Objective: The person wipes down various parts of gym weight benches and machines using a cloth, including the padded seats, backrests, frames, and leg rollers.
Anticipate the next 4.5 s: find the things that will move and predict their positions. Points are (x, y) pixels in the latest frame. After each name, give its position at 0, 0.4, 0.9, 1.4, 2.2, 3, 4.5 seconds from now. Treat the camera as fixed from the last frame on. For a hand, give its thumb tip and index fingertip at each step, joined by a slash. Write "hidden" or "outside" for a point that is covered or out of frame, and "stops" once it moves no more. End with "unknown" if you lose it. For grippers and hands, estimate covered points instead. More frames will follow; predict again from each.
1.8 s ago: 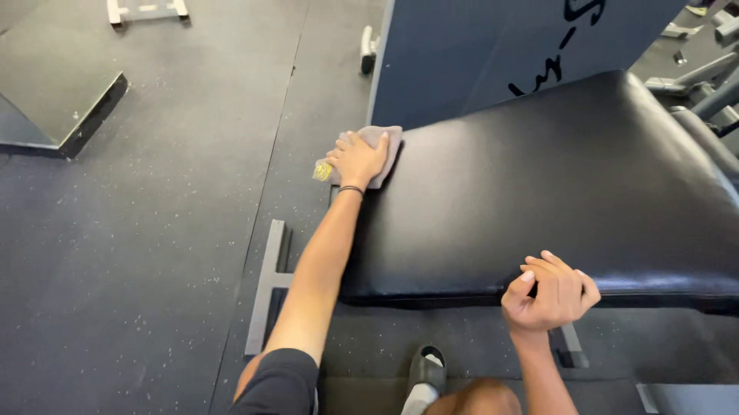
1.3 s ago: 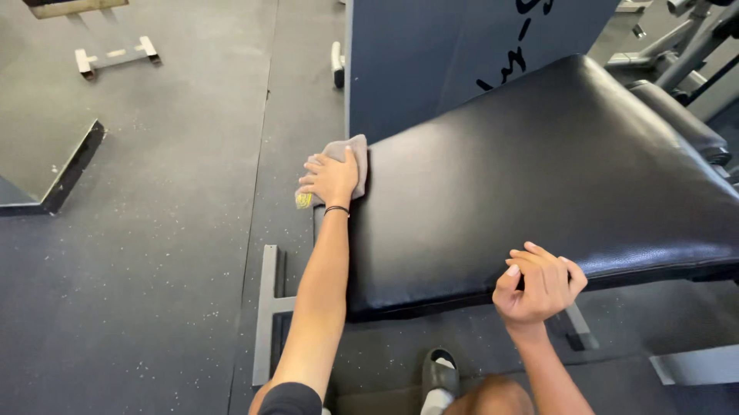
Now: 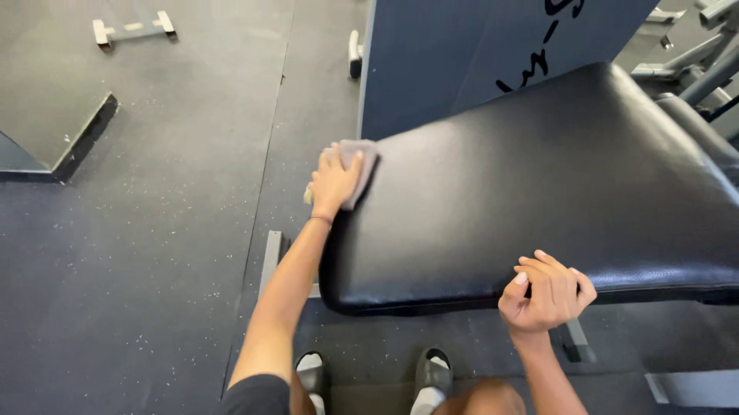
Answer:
folded gray cloth with yellow logo: (348, 174) (349, 203) (378, 236) (387, 166) (361, 153) (374, 163) (539, 175)
left hand: (361, 156)/(335, 146) (368, 202)/(356, 172) (395, 260)/(406, 216) (408, 166)/(400, 135) (372, 133)/(373, 153) (400, 144)/(367, 133) (570, 208)/(581, 154)
right hand: (523, 273)/(514, 275) (525, 274)/(515, 277) (534, 275)/(523, 273) (532, 276)/(521, 274) (534, 279)/(522, 278) (526, 277)/(517, 278) (541, 277)/(529, 274)

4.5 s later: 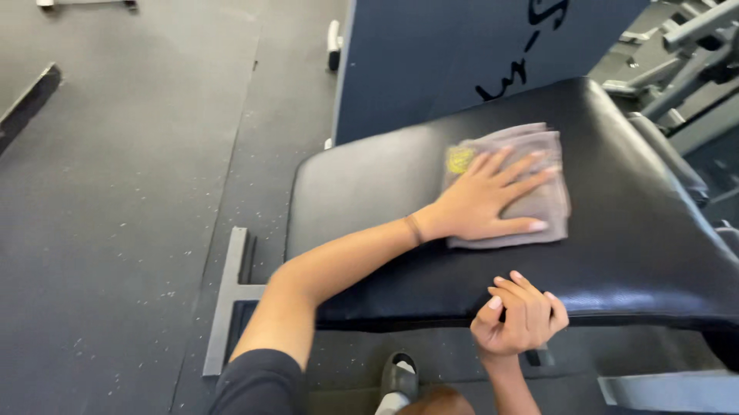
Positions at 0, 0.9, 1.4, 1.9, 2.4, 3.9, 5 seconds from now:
folded gray cloth with yellow logo: (508, 188) (597, 136) (612, 91) (442, 116) (301, 161) (295, 210) (335, 269)
left hand: (536, 224)/(551, 169) (620, 166)/(653, 144) (652, 90)/(621, 79) (470, 98)/(450, 108) (306, 144)/(313, 141) (300, 196)/(301, 193) (346, 302)/(368, 243)

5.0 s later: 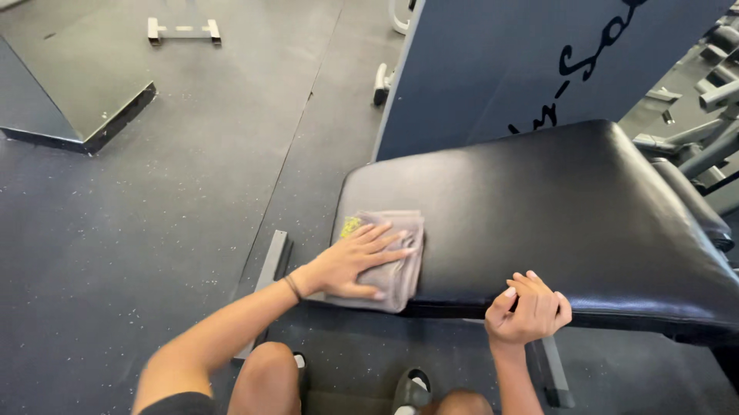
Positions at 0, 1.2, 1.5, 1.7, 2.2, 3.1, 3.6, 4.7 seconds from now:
folded gray cloth with yellow logo: (376, 259) (376, 185) (434, 266) (376, 230) (493, 202) (476, 253) (483, 228) (693, 272)
left hand: (383, 288)/(406, 242) (400, 173)/(372, 161) (443, 293)/(461, 238) (395, 232)/(387, 196) (507, 217)/(508, 175) (494, 274)/(497, 219) (508, 239)/(498, 195) (401, 234)/(384, 207)
right hand: (520, 290)/(511, 284) (517, 289)/(509, 284) (515, 292)/(508, 288) (513, 291)/(506, 287) (512, 290)/(506, 287) (539, 324)/(565, 334) (529, 376)/(552, 388) (616, 227)/(663, 211)

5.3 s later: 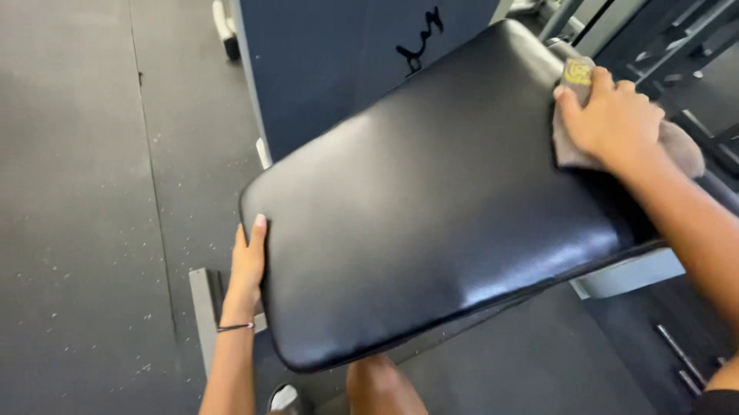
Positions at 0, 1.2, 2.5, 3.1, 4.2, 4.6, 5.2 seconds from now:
folded gray cloth with yellow logo: (612, 124) (535, 110) (396, 72) (468, 19) (542, 21) (483, 69) (447, 99)
left hand: (260, 218)/(251, 216) (258, 217)/(250, 190) (329, 91)/(363, 72) (341, 34)/(355, 47) (388, 33)/(402, 39) outside outside
right hand: (551, 90)/(591, 76) (479, 116)/(511, 67) (380, 55)/(425, 40) (451, 3)/outside (490, 31)/(518, 22) (438, 70)/(457, 78) (419, 100)/(415, 104)

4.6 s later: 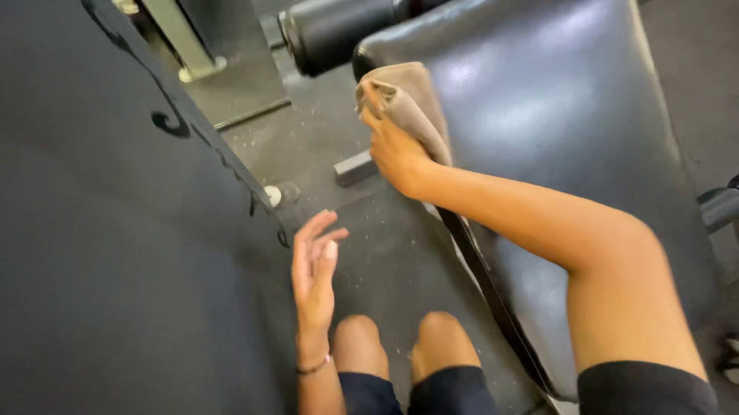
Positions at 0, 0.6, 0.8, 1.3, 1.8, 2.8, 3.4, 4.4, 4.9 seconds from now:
folded gray cloth with yellow logo: (406, 113) (436, 156) (433, 166) (419, 165) (431, 168) (488, 274) (471, 241) (524, 364) (599, 382)
left hand: (326, 244)/(322, 216) (317, 253)/(327, 229) (387, 216)/(380, 188) (436, 150)/(393, 142) (462, 146)/(406, 147) (513, 266)/(449, 238) (494, 231)/(433, 204) (540, 372)/(535, 362) (465, 310)/(445, 267)
right hand: (387, 164)/(390, 145) (416, 191)/(426, 196) (392, 196)/(374, 184) (442, 188)/(435, 146) (588, 202)/(588, 183) (675, 278)/(694, 276) (551, 392)/(545, 378) (517, 409)/(504, 392) (648, 366)/(605, 340)

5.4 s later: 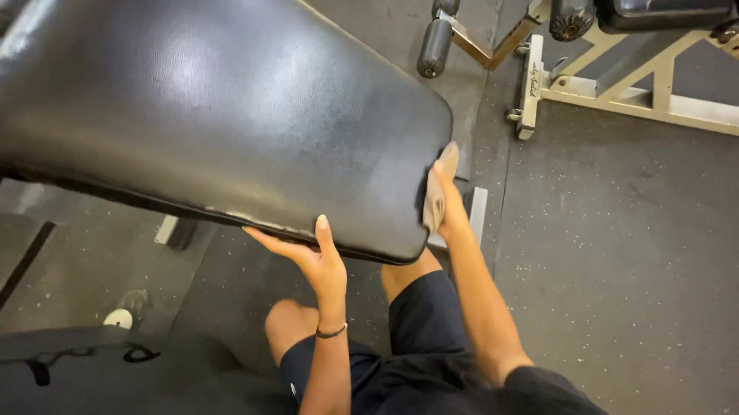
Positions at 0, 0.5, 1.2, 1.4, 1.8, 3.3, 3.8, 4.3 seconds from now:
folded gray cloth with yellow logo: (439, 188) (444, 134) (370, 191) (405, 104) (337, 68) (86, 60) (34, 21) (341, 84)
left hand: (320, 219)/(244, 228) (320, 217)/(251, 230) (318, 260)/(248, 248) (329, 257)/(254, 242) (310, 253)/(250, 245) (312, 218)/(241, 228) (300, 223)/(249, 216) (297, 222)/(281, 193)
right hand: (435, 173)/(435, 181) (424, 117)/(454, 114) (360, 214)/(341, 170) (370, 120)/(370, 88) (307, 95)/(300, 50) (89, 99)/(27, 61) outside (312, 95)/(305, 50)

